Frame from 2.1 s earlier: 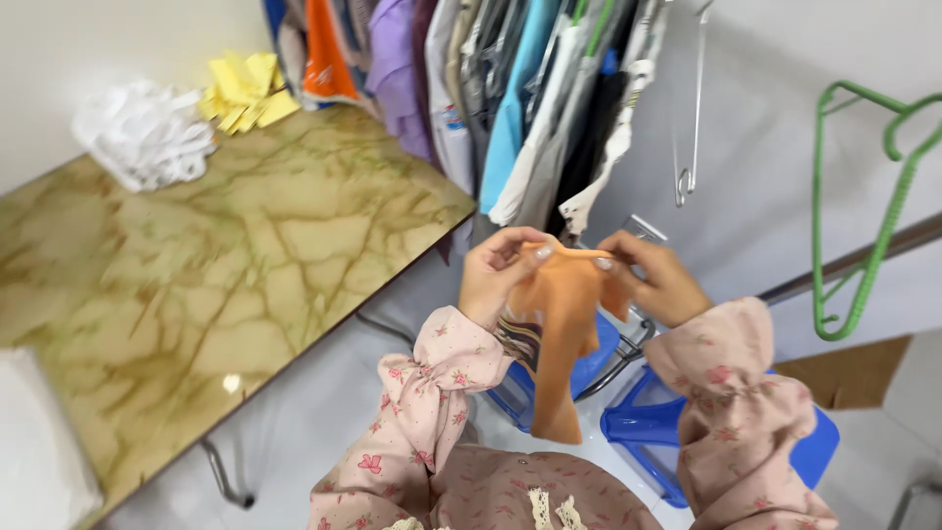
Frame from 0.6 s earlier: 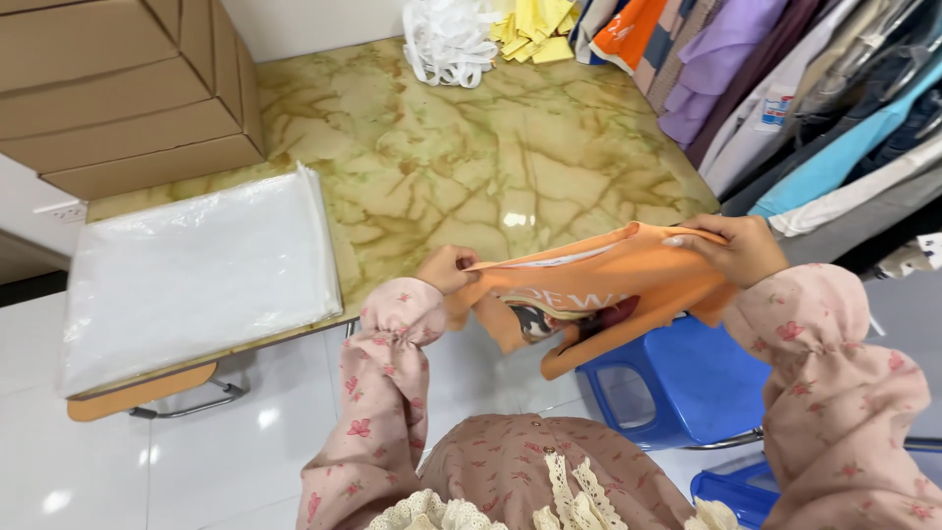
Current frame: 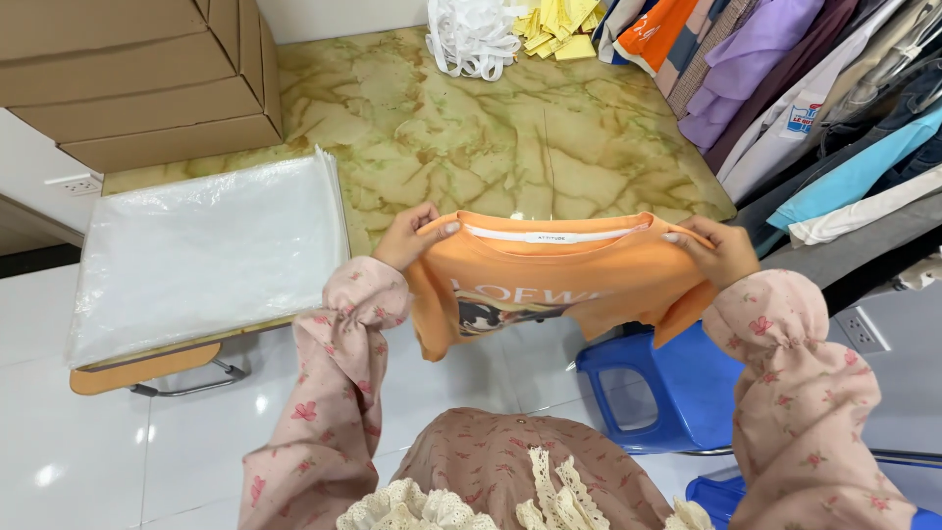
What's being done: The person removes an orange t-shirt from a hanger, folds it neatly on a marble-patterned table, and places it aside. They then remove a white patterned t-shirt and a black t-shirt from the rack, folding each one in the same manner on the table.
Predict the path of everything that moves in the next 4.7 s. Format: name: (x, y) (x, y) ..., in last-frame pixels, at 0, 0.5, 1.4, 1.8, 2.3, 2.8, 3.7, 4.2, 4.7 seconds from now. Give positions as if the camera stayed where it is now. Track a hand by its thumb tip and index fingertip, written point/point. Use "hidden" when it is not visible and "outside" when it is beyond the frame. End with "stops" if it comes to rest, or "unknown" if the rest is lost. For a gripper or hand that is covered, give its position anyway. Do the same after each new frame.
orange t-shirt: (552, 283) (551, 296) (546, 306) (529, 266) (500, 249) (519, 290) (459, 296) (484, 278) (504, 272)
left hand: (458, 224)/(431, 234) (433, 251)/(419, 242) (447, 238)/(450, 238) (529, 233)/(521, 238) (501, 226)/(515, 250) (497, 240)/(475, 190) (502, 237)/(498, 225) (445, 216)/(428, 207) (486, 231)/(472, 215)
right hand: (668, 235)/(670, 237) (687, 222)/(694, 225) (669, 286)/(681, 310) (535, 226)/(526, 233) (509, 229)/(494, 233) (531, 268)/(517, 249) (498, 262)/(511, 238) (591, 220)/(586, 221) (571, 265)/(579, 277)

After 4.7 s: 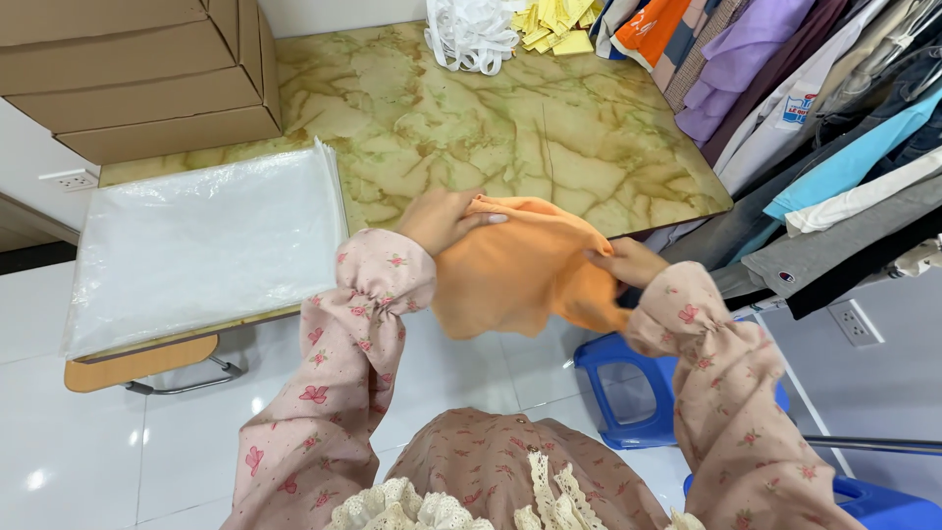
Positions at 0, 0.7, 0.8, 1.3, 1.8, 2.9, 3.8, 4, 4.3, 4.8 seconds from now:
orange t-shirt: (515, 265) (509, 239) (513, 233) (511, 243) (521, 253) (485, 210) (493, 177) (490, 181) (487, 189) (490, 179)
left hand: (501, 222)/(485, 207) (427, 224)/(427, 210) (434, 228)/(431, 214) (420, 217)/(479, 238) (460, 209)/(466, 204) (433, 164)/(432, 158) (433, 97)/(434, 99) (427, 97)/(428, 103) (427, 129)/(423, 136) (438, 153)/(425, 151)
right hand: (581, 258)/(588, 271) (581, 212)/(556, 200) (584, 209)/(563, 195) (593, 210)/(569, 197) (663, 203)/(577, 210) (567, 168)/(562, 169) (542, 95)/(539, 91) (529, 101)/(532, 100) (521, 126)/(523, 115) (511, 114)/(519, 113)

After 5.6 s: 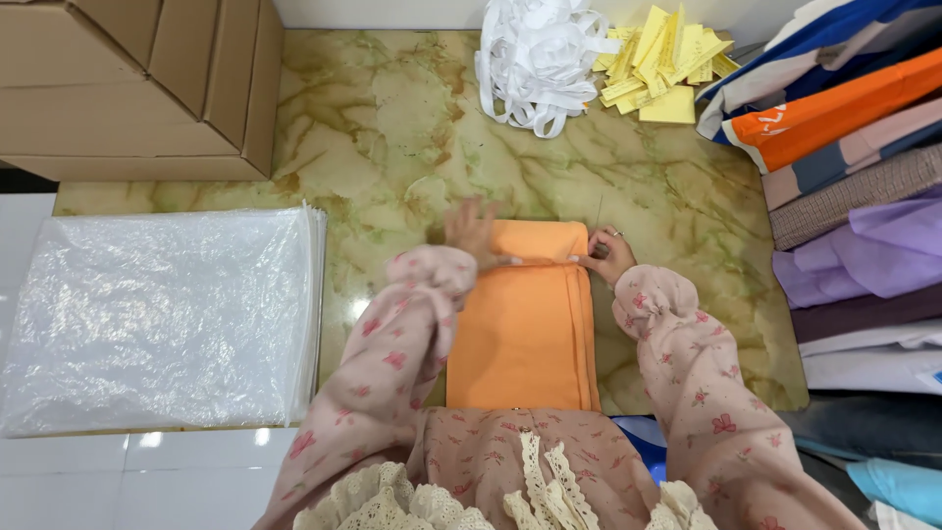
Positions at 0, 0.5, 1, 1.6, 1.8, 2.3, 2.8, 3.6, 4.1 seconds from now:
orange t-shirt: (523, 314) (532, 321) (532, 321) (532, 322) (527, 322) (535, 331) (539, 335) (542, 329) (544, 325)
left hand: (518, 263)/(497, 202) (530, 267)/(536, 226) (550, 285)/(564, 245) (527, 274)/(524, 232) (497, 273)/(504, 234) (524, 304)/(523, 254) (532, 260)/(529, 255) (500, 255)/(504, 241) (497, 282)/(501, 239)
right hand: (571, 257)/(589, 251) (578, 268)/(588, 258) (576, 267)/(586, 255) (563, 281)/(547, 237) (560, 282)/(549, 236) (561, 291)/(557, 250) (574, 300)/(564, 249) (578, 288)/(564, 238) (565, 290)/(560, 236)

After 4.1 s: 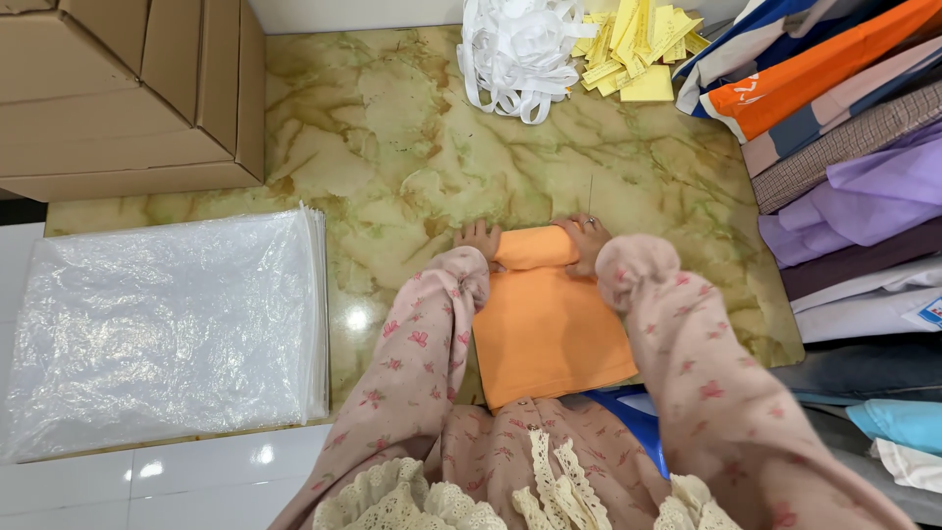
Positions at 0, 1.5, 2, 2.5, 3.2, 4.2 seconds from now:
orange t-shirt: (545, 312) (550, 311) (544, 318) (568, 321) (644, 227) (658, 116)
left hand: (495, 274)/(495, 231) (519, 295)/(519, 257) (534, 335)/(528, 305) (534, 335)/(538, 289) (620, 222)/(623, 210) (630, 163)/(643, 125)
right hand: (563, 275)/(553, 223) (587, 318)/(583, 265) (580, 333)/(580, 291) (596, 346)/(604, 303) (669, 250)/(674, 219) (674, 138)/(673, 104)

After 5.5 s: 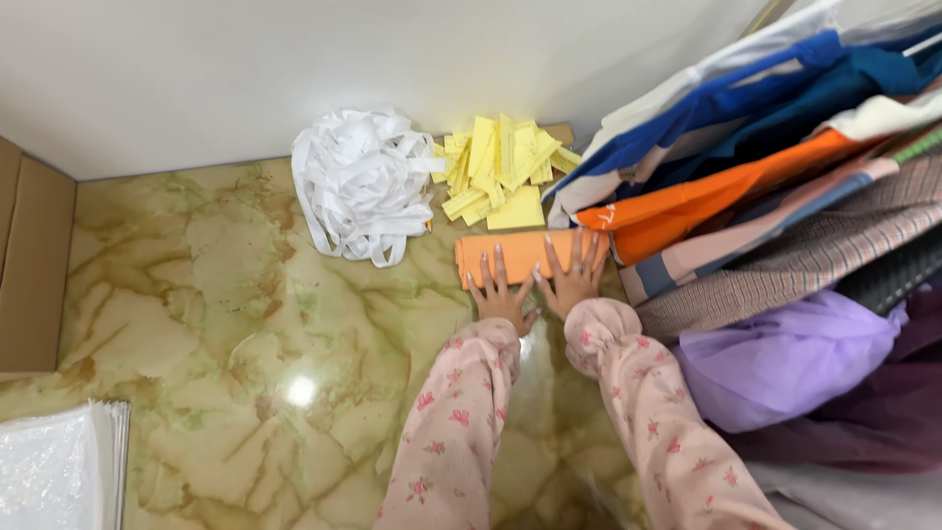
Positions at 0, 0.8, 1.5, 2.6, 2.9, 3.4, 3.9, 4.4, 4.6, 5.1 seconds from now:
left hand: (540, 312)/(536, 268) (519, 309)/(515, 280) (421, 469)/(438, 452) outside outside outside outside outside outside outside
right hand: (535, 273)/(543, 239) (562, 309)/(561, 290) outside outside outside outside outside outside outside outside

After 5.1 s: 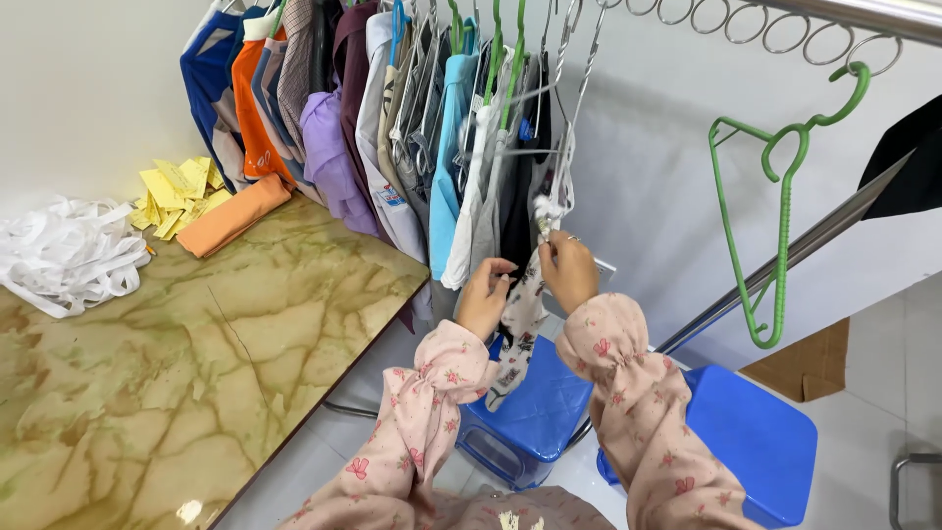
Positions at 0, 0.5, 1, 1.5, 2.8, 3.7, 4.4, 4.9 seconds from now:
white patterned t-shirt: (527, 287) (541, 283) (540, 295) (540, 349) (370, 370) (226, 478) (212, 468) (215, 414)
left hand: (504, 277)/(511, 267) (510, 280)/(519, 274) (499, 298)/(511, 294) (537, 317)/(522, 255) (365, 404)/(349, 388) outside (17, 528)/(21, 523) (38, 428)/(35, 431)
right hand: (544, 247)/(550, 255) (568, 247)/(565, 239) (558, 255)/(559, 255) (542, 296)/(533, 303) (386, 300)/(375, 300) (326, 374)/(308, 349) (290, 313)/(294, 313) (242, 268)/(241, 266)

